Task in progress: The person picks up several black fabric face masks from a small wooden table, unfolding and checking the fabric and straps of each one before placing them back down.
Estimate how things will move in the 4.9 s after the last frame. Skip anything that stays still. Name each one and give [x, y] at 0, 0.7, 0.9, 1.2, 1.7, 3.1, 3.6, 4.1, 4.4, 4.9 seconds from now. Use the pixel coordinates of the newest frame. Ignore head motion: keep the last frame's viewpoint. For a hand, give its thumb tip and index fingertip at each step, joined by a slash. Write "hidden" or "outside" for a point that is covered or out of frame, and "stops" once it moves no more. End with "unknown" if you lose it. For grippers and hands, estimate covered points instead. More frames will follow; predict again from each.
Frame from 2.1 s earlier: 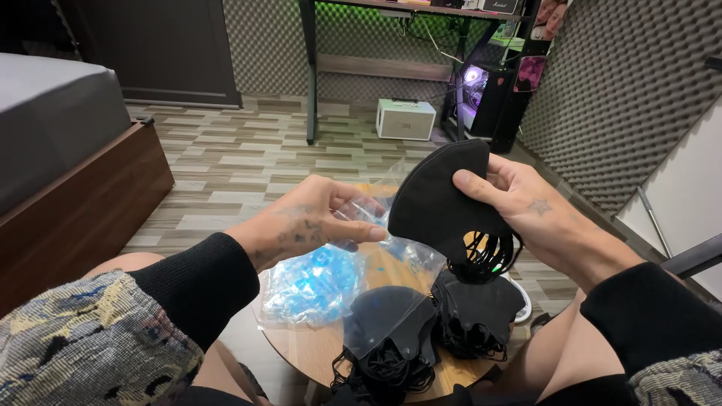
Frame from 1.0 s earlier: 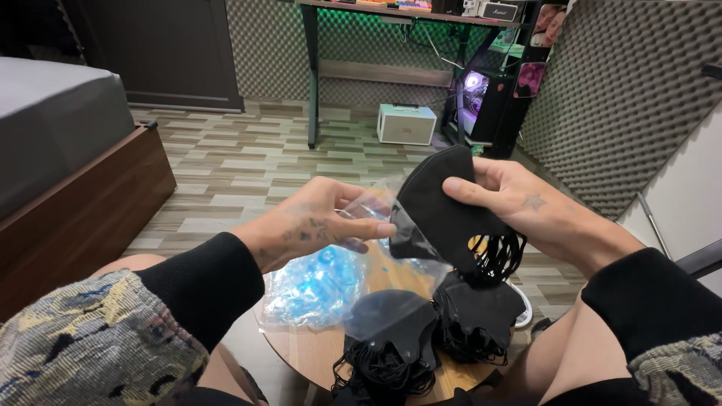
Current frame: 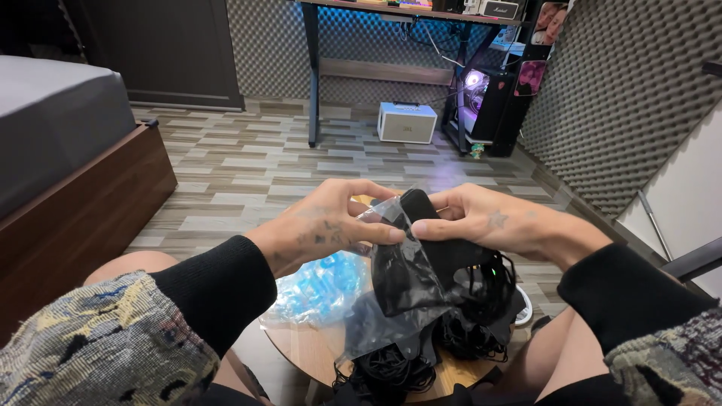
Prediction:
stack of black face masks: [423, 259] [400, 307] [410, 257] [412, 242] [404, 230] [392, 196] [412, 257] [401, 253] [422, 234] hidden
clear plastic bag: [393, 276] [397, 307] [407, 257] [407, 235] [406, 230] [386, 189] [413, 253] [401, 255] [422, 236] hidden
left hand: [407, 239]/[403, 202] [414, 265]/[410, 216] [384, 187]/[369, 173] [406, 223]/[390, 218] [413, 216]/[394, 212] [384, 192]/[380, 192] [393, 213]/[391, 220] [370, 226]/[377, 233] [389, 229]/[391, 237] [355, 201]/[347, 210]
right hand: [407, 234]/[399, 237] [412, 267]/[413, 279] [427, 239]/[419, 254] [425, 223]/[424, 243] [414, 219]/[409, 235] [462, 225]/[432, 232] [437, 252]/[429, 224] [438, 262]/[433, 265] [447, 235]/[444, 228] outside/[715, 187]

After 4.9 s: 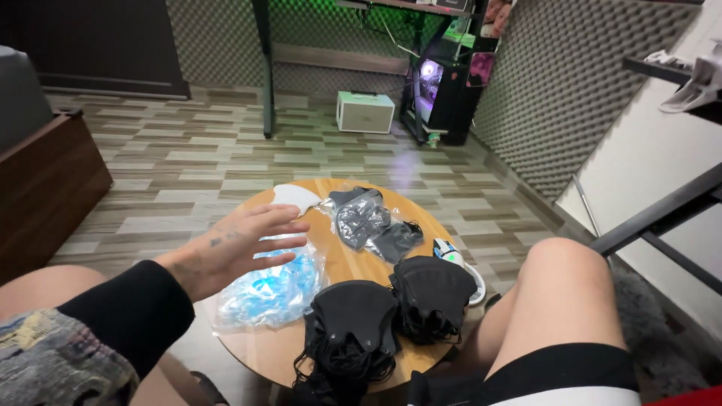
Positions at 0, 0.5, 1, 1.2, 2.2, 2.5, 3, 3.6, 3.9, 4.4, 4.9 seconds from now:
black face mask: [354, 311] [354, 311] [354, 311] [354, 311] [354, 311] [354, 311] [354, 311] [352, 314] [375, 270] [328, 274] [302, 248]
left hand: [302, 207]/[298, 215] [323, 209]/[321, 218] [306, 199]/[310, 208] [299, 197]/[305, 206] [300, 201]/[297, 214] [257, 173]/[245, 219] [283, 212]/[260, 247] [282, 216]/[259, 254] [291, 225]/[291, 255] [325, 249]/[338, 262] [293, 235]/[295, 244]
right hand: [662, 197]/[642, 181] [685, 245]/[667, 231] [653, 229]/[635, 217] [664, 233]/[644, 222] unknown

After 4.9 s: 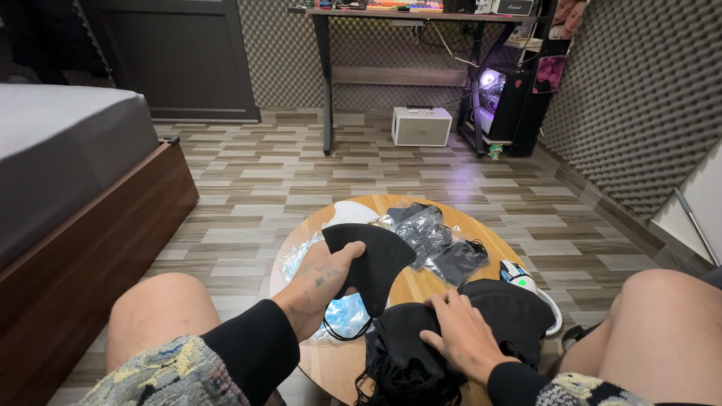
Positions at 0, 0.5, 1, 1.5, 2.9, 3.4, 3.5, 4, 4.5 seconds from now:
black face mask: [408, 332] [415, 324] [468, 313] [411, 286] hidden hidden hidden hidden hidden
black face mask: hidden hidden [425, 335] [425, 335] [393, 261] [382, 255] [382, 254] [381, 263] [376, 257]
black face mask: hidden hidden hidden hidden [410, 328] [410, 328] [410, 328] [417, 323] [429, 302]
left hand: [361, 247]/[363, 256] [361, 253]/[367, 257] [356, 252]/[368, 264] [397, 256]/[412, 268] [387, 242]/[391, 257] [367, 240]/[381, 250] [367, 239]/[381, 251] [373, 239]/[375, 251] [376, 246]/[380, 260]
right hand: [422, 333]/[429, 308] [434, 303]/[443, 304] [470, 279]/[470, 290] [418, 248]/[419, 248] [448, 242]/[429, 258] [417, 329]/[425, 300] [418, 326]/[428, 302] [429, 297]/[435, 293] [424, 260]/[428, 260]

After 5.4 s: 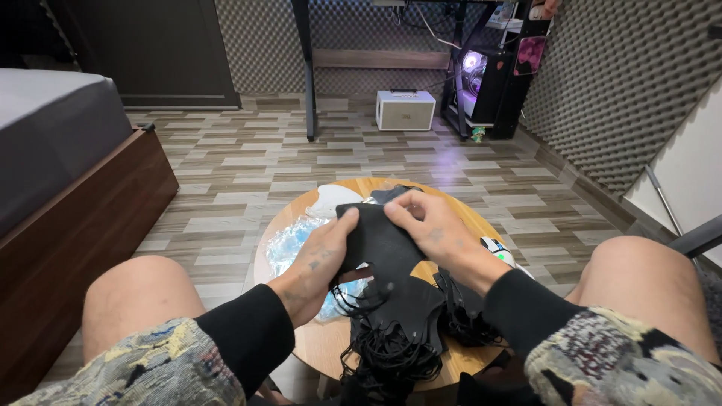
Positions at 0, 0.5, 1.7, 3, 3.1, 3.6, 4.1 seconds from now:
black face mask: [381, 240] [380, 238] [359, 230] hidden hidden hidden hidden
black face mask: [406, 308] [406, 308] [406, 308] [376, 243] [376, 237] [379, 241] [378, 242]
left hand: [356, 201]/[370, 220] [347, 187]/[361, 196] [345, 219]/[356, 230] [366, 220]/[381, 234] [355, 204]/[384, 232] [374, 205]/[380, 233] [349, 191]/[363, 199]
right hand: [385, 208]/[385, 215] [386, 209]/[373, 229] [403, 303]/[413, 281] [384, 213]/[396, 220] [386, 212]/[396, 216] [390, 207]/[386, 221] [392, 220]/[377, 234]

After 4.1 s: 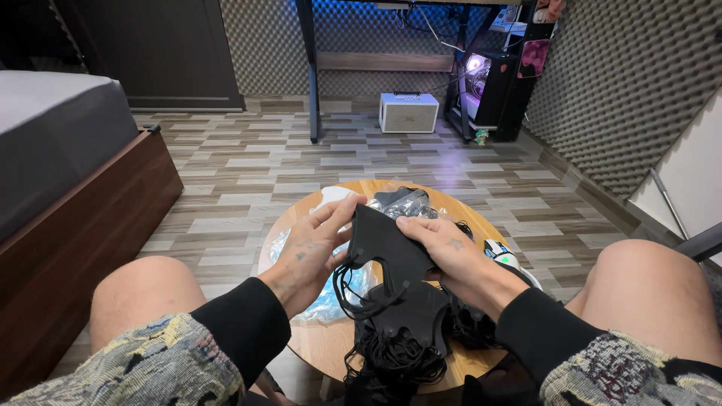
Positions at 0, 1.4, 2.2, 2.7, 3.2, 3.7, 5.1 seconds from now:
black face mask: [386, 244] [366, 231] [367, 231] [354, 225] [348, 218] hidden hidden
black face mask: [408, 314] [408, 314] [392, 301] [458, 232] [396, 270] [376, 236] [385, 240]
left hand: [358, 193]/[370, 201] [353, 223]/[367, 236] [354, 223]/[370, 237] [346, 209]/[349, 224] [357, 220]/[357, 237] [371, 199]/[391, 235] [368, 190]/[384, 207]
right hand: [399, 222]/[384, 236] [407, 306]/[413, 282] [421, 291]/[431, 283] [470, 225]/[467, 212] [388, 229]/[388, 234] [391, 210]/[397, 212] [403, 202]/[392, 214]

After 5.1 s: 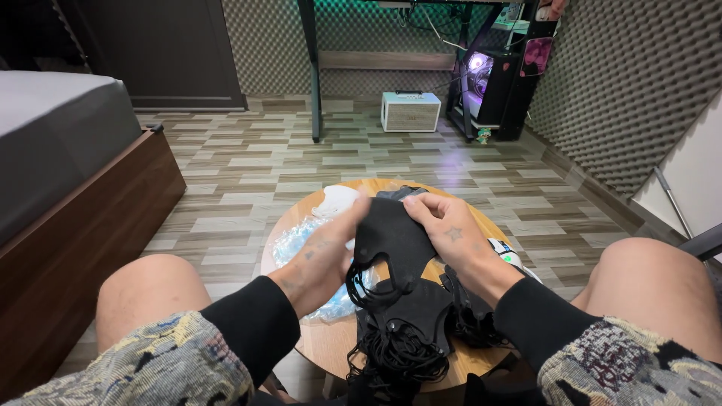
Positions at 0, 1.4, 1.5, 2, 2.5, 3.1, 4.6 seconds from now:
black face mask: [393, 235] [371, 221] [371, 221] [363, 222] hidden hidden hidden
black face mask: [411, 310] [411, 310] [412, 292] [431, 263] [400, 232] [404, 233] [368, 226]
left hand: [372, 187]/[387, 205] [358, 211]/[374, 222] [357, 212]/[371, 222] [366, 225]/[377, 233] [373, 208]/[399, 238] [380, 185]/[386, 207] [370, 219]/[379, 237]
right hand: [406, 200]/[396, 213] [430, 291]/[438, 284] [431, 271]/[435, 273] [428, 228]/[434, 243] [408, 211]/[418, 216] [421, 205]/[413, 215] [410, 304]/[419, 286]

